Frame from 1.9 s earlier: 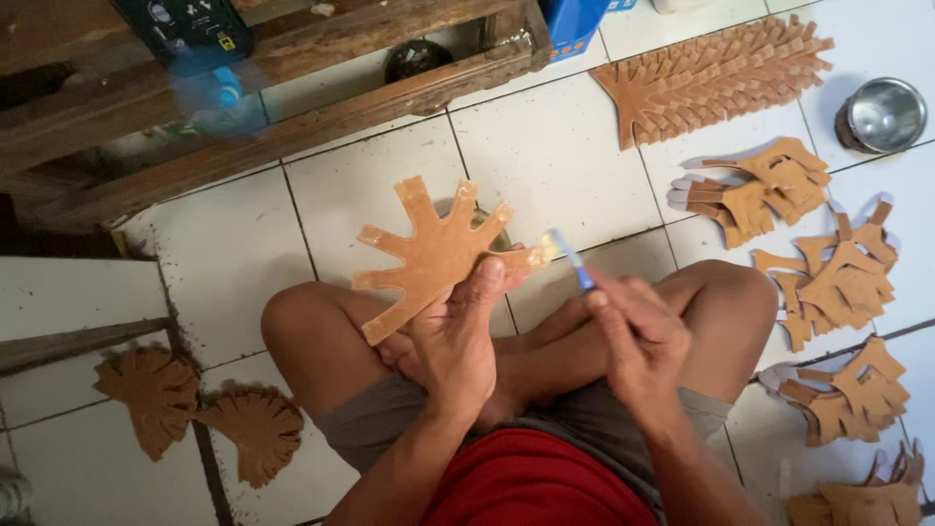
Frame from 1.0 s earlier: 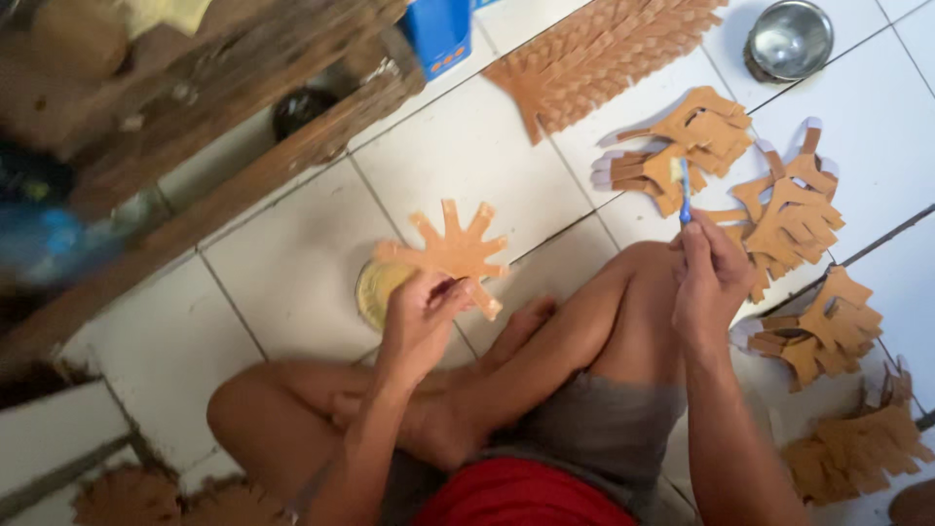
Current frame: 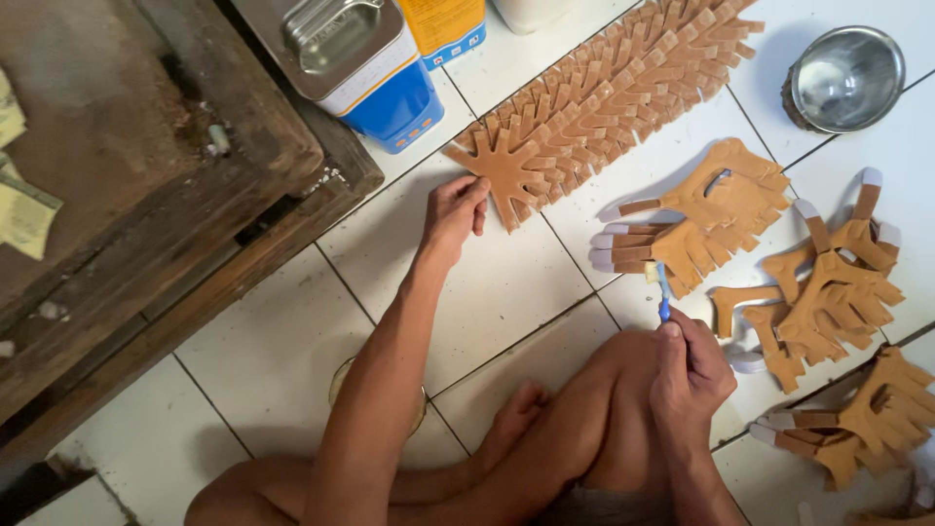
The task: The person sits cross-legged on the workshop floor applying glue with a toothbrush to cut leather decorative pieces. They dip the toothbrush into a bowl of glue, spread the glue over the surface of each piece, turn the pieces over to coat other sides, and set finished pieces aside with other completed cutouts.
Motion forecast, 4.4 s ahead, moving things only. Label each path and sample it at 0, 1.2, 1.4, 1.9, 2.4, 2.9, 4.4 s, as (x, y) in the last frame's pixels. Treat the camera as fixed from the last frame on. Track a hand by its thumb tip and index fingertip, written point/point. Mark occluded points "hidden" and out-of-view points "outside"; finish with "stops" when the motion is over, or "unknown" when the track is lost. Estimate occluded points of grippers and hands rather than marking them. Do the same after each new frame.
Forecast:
blue toothbrush: (663, 298) (480, 376) (379, 445) (330, 487) (338, 479) (467, 440) outside
tan fan-shaped leather cutout: (498, 168) (490, 188) stops
left hand: (488, 179)/(491, 196) (264, 424)/(272, 417) outside outside outside outside outside
right hand: (673, 327)/(668, 311) (502, 402)/(495, 378) (398, 456)/(387, 438) (350, 498)/(342, 482) (355, 492)/(348, 476) (497, 462)/(476, 440) outside

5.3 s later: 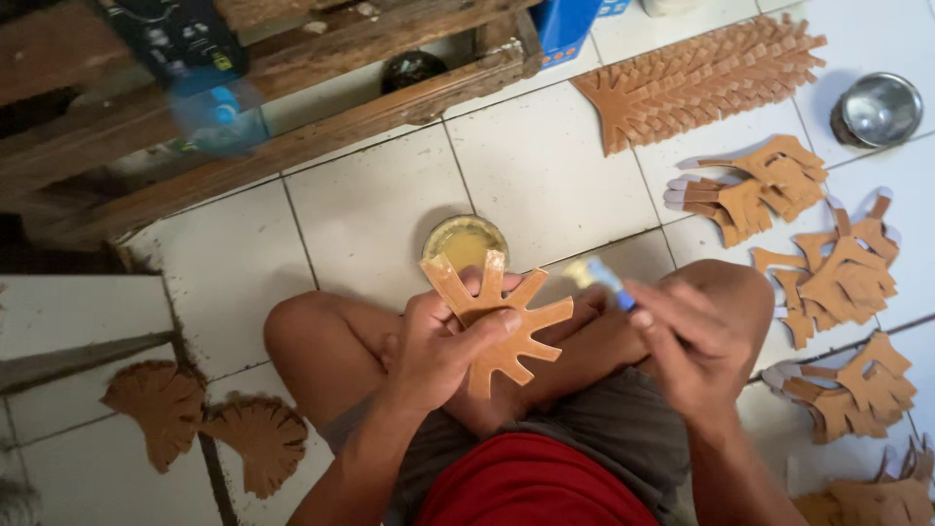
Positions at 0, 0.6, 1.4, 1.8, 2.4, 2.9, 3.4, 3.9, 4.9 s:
blue toothbrush: (615, 288) (622, 237) (619, 283) (649, 231) (581, 297) (630, 249) (581, 300) (597, 275) (641, 244)
tan fan-shaped leather cutout: (498, 324) (489, 309) (499, 308) (468, 302) (453, 296) (460, 292) (465, 286) (445, 280) (449, 261)
left hand: (510, 317)/(516, 282) (495, 314)/(494, 271) (505, 303)/(506, 264) (472, 308)/(469, 255) (494, 296)/(494, 268) (494, 305)/(489, 271) (489, 295)/(489, 261) (487, 289)/(485, 260) (492, 276)/(497, 258)
right hand: (638, 309)/(635, 278) (645, 270)/(643, 243) (641, 306)/(634, 279) (663, 262)/(657, 238) (600, 315)/(594, 289) (644, 285)/(636, 260) (603, 321)/(596, 297) (605, 317)/(593, 283) (653, 268)/(644, 246)

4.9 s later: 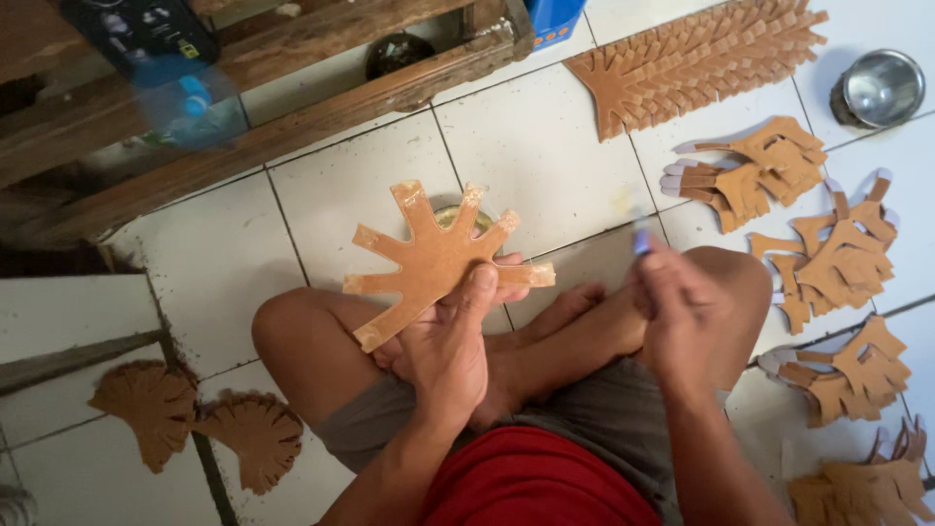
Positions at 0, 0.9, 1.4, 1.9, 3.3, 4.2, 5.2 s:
blue toothbrush: (640, 234) (611, 280) (771, 217) (669, 237) (759, 138) (750, 133) (742, 128)
tan fan-shaped leather cutout: (437, 263) (552, 337) (493, 219) (523, 190) (570, 208) (598, 83) (593, 85)
left hand: (485, 273)/(490, 253) (560, 365)/(576, 301) (521, 247)/(516, 212) (555, 216)/(548, 197) (573, 185)/(572, 195) (593, 66)/(589, 75) (587, 67)/(584, 76)
right hand: (653, 259)/(643, 236) (650, 294)/(645, 259) (779, 233)/(764, 220) (693, 262)/(683, 240) (767, 160)/(767, 147) (751, 154)/(750, 144) (745, 145)/(740, 139)

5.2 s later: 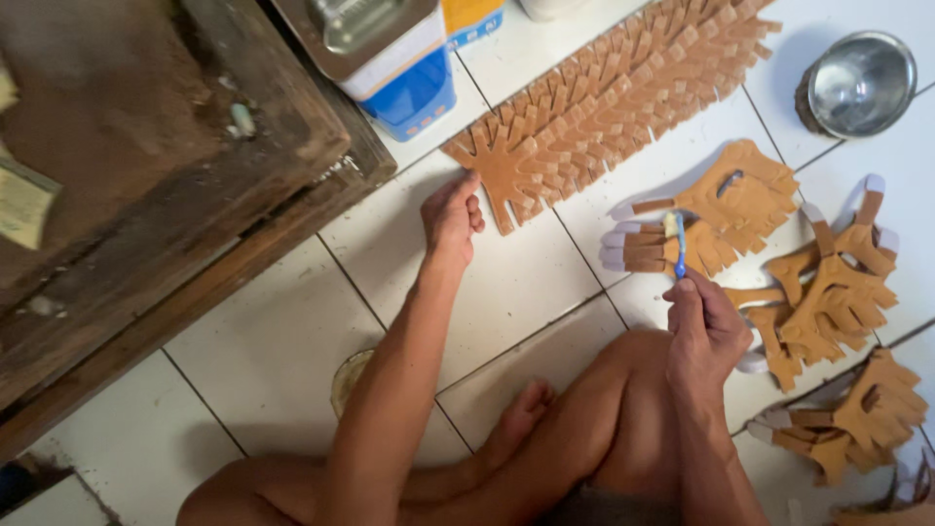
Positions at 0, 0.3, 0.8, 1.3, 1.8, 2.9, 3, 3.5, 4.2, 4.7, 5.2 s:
blue toothbrush: (681, 256) (678, 263) (442, 403) (353, 482) (372, 457) outside outside outside outside outside outside
left hand: (477, 174)/(477, 183) (457, 208)/(460, 213) (157, 519)/(164, 505) outside outside outside outside outside outside outside outside
right hand: (687, 284)/(681, 269) (683, 292)/(680, 272) (464, 422)/(455, 397) (379, 497)/(367, 478) (394, 469)/(384, 455) outside outside outside outside outside outside

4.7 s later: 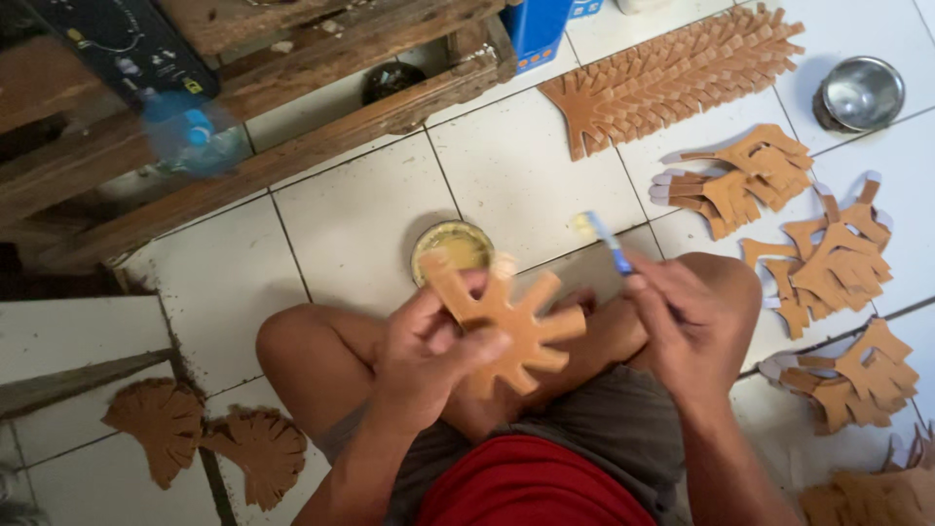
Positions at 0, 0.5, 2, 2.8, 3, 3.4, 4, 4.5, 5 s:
blue toothbrush: (615, 253) (601, 293) (622, 254) (609, 299) (583, 264) (591, 289) (578, 296) (563, 292) (584, 269)
tan fan-shaped leather cutout: (504, 330) (505, 337) (462, 318) (469, 310) (472, 307) (439, 293) (441, 299) (426, 283) (421, 279)
left hand: (502, 341)/(507, 293) (516, 333)/(523, 297) (493, 345)/(480, 296) (503, 328)/(509, 287) (508, 333)/(508, 291) (474, 295)/(462, 257) (481, 299)/(461, 258) (459, 282)/(404, 228) (460, 285)/(416, 235)
right hand: (636, 287)/(632, 254) (623, 315)/(619, 283) (642, 283)/(637, 252) (625, 316)/(619, 285) (610, 297)/(600, 270) (612, 313)/(606, 282) (603, 317)/(593, 287) (588, 318)/(582, 290) (583, 301)/(566, 284)

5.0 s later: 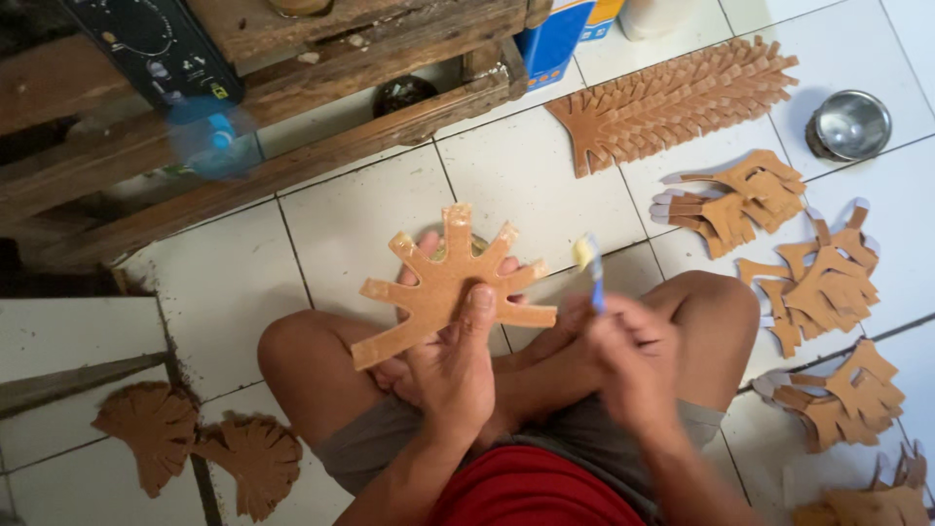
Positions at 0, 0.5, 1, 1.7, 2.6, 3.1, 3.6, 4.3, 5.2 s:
blue toothbrush: (598, 283) (549, 295) (570, 300) (649, 236) (712, 205) (697, 183) (688, 178) (686, 178) (543, 229)
tan fan-shaped leather cutout: (451, 288) (403, 277) (418, 268) (484, 212) (546, 163) (593, 110) (602, 90) (601, 92) (562, 126)
left hand: (484, 296)/(440, 245) (471, 277)/(469, 253) (478, 275)/(478, 250) (495, 239)/(507, 239) (511, 186)/(512, 185) (562, 132)/(559, 137) (571, 116)/(567, 121) (568, 119)/(566, 123) (288, 280)/(289, 271)
right hand: (596, 315)/(579, 298) (569, 321)/(561, 291) (590, 320)/(583, 293) (662, 252)/(648, 231) (725, 203)/(712, 197) (703, 193)/(695, 188) (694, 191)/(688, 184) (690, 191)/(684, 184) (560, 241)/(552, 235)

